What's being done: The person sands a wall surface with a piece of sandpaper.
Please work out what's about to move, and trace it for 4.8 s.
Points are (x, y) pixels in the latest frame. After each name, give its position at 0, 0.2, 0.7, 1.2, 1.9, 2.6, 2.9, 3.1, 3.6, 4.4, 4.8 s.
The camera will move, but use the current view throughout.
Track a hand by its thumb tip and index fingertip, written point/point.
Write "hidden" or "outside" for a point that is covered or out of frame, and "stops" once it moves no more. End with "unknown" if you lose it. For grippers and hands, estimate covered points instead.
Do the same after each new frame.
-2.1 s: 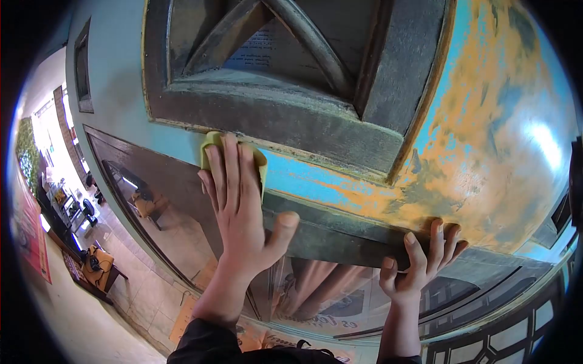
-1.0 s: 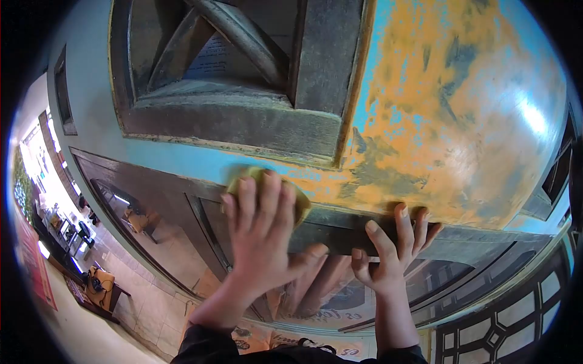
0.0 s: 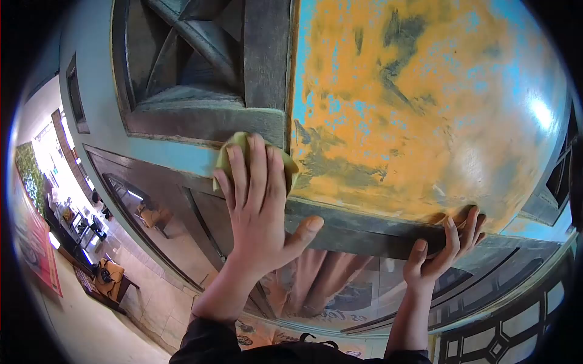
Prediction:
yellow-green sandpaper sheet: (255, 166) (272, 186) (271, 183) (271, 162) (269, 152) (258, 172) (251, 164) (250, 180) (247, 175) (263, 194) (253, 184)
left hand: (323, 219)/(271, 152) (333, 231)/(283, 170) (329, 227)/(286, 167) (331, 215)/(296, 150) (329, 212)/(297, 146) (315, 227)/(273, 167) (313, 218)/(265, 153) (309, 223)/(264, 167) (312, 224)/(265, 166) (319, 235)/(273, 179) (314, 226)/(265, 169)

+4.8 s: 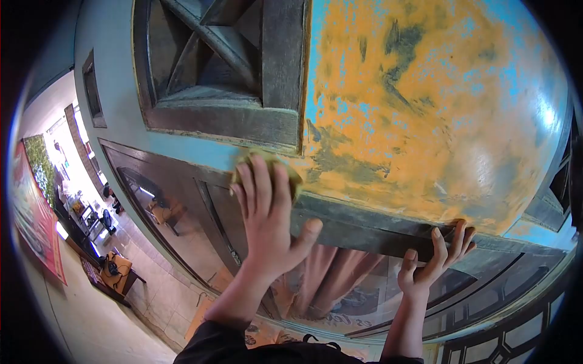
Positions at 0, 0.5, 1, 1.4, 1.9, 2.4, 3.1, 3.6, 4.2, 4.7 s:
yellow-green sandpaper sheet: (267, 177) (301, 194) (397, 189) (433, 196) (419, 210) (460, 219) (403, 219) (460, 221) (478, 228) (531, 228)
left hand: (322, 219)/(278, 165) (346, 236)/(325, 183) (396, 222)/(426, 187) (407, 223)/(452, 186) (364, 184)/(378, 154) (363, 178)/(383, 152) (367, 184)/(384, 153) (373, 186)/(383, 149) (394, 216)/(400, 181) (431, 233)/(444, 191)
right hand: (415, 249)/(436, 227) (411, 251)/(433, 229) (415, 285)/(438, 254) (397, 257)/(412, 225) (381, 245)/(408, 210) (393, 239)/(424, 212) (374, 247)/(403, 214) (406, 245)/(439, 214) (442, 253)/(468, 226) (493, 247)/(514, 227)

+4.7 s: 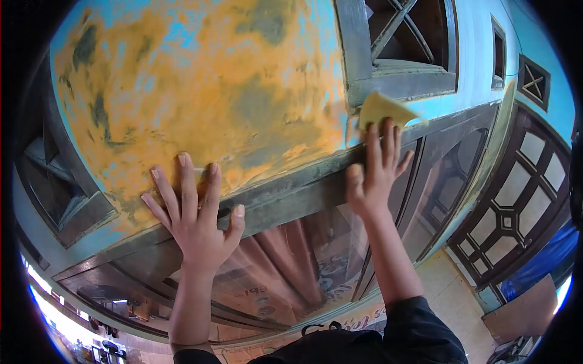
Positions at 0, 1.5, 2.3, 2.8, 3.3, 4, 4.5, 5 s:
yellow-green sandpaper sheet: (386, 113) (380, 126) (397, 111) (341, 143) (333, 128) (264, 166) (262, 175) (230, 214)
left hand: (233, 203)/(214, 165) (255, 196)/(235, 165) (250, 213)/(232, 184) (170, 242)/(146, 225) (146, 247)/(125, 233) (146, 256)/(128, 237) (147, 266)/(134, 244) (146, 269)/(134, 245)
right hand: (343, 164)/(361, 127) (351, 174)/(358, 134) (360, 159)/(382, 124) (317, 189)/(336, 140) (301, 183)/(329, 134) (235, 225)/(258, 172) (228, 219)/(258, 175) (207, 244)/(220, 203)

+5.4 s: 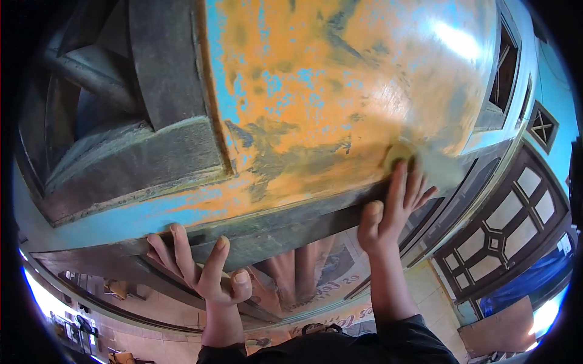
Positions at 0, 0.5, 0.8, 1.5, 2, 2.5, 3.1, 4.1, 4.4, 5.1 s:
yellow-green sandpaper sheet: (421, 165) (340, 196) (363, 179) (374, 74) (384, 103) (321, 124) (264, 90) (284, 159) (423, 39) outside
left hand: (237, 273)/(213, 235) (240, 271)/(228, 236) (238, 273)/(218, 234) (238, 276)/(217, 239) (247, 262)/(229, 236) (266, 247)/(241, 212) (267, 231)/(243, 199) (222, 242)/(182, 209) (293, 240)/(266, 193) (360, 84)/(380, 0)
right hand: (356, 204)/(371, 169) (317, 233)/(331, 189) (323, 226)/(345, 178) (306, 190)/(336, 99) (346, 180)/(352, 116) (343, 217)/(320, 146) (322, 205)/(280, 134) (330, 213)/(300, 162) (409, 116)/(420, 50) (458, 13)/outside

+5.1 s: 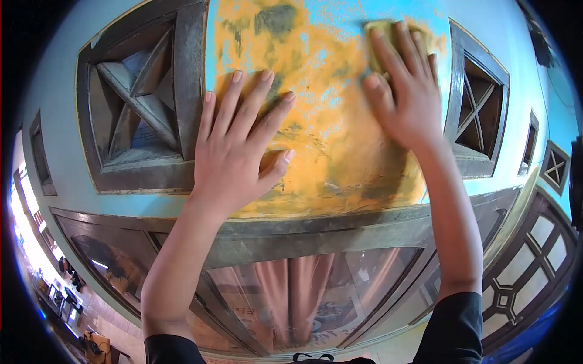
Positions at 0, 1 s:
yellow-green sandpaper sheet: (397, 47) (388, 130)
left hand: (278, 149)/(286, 98) (308, 132)/(302, 80)
right hand: (366, 79)/(373, 36) (374, 171)/(372, 124)

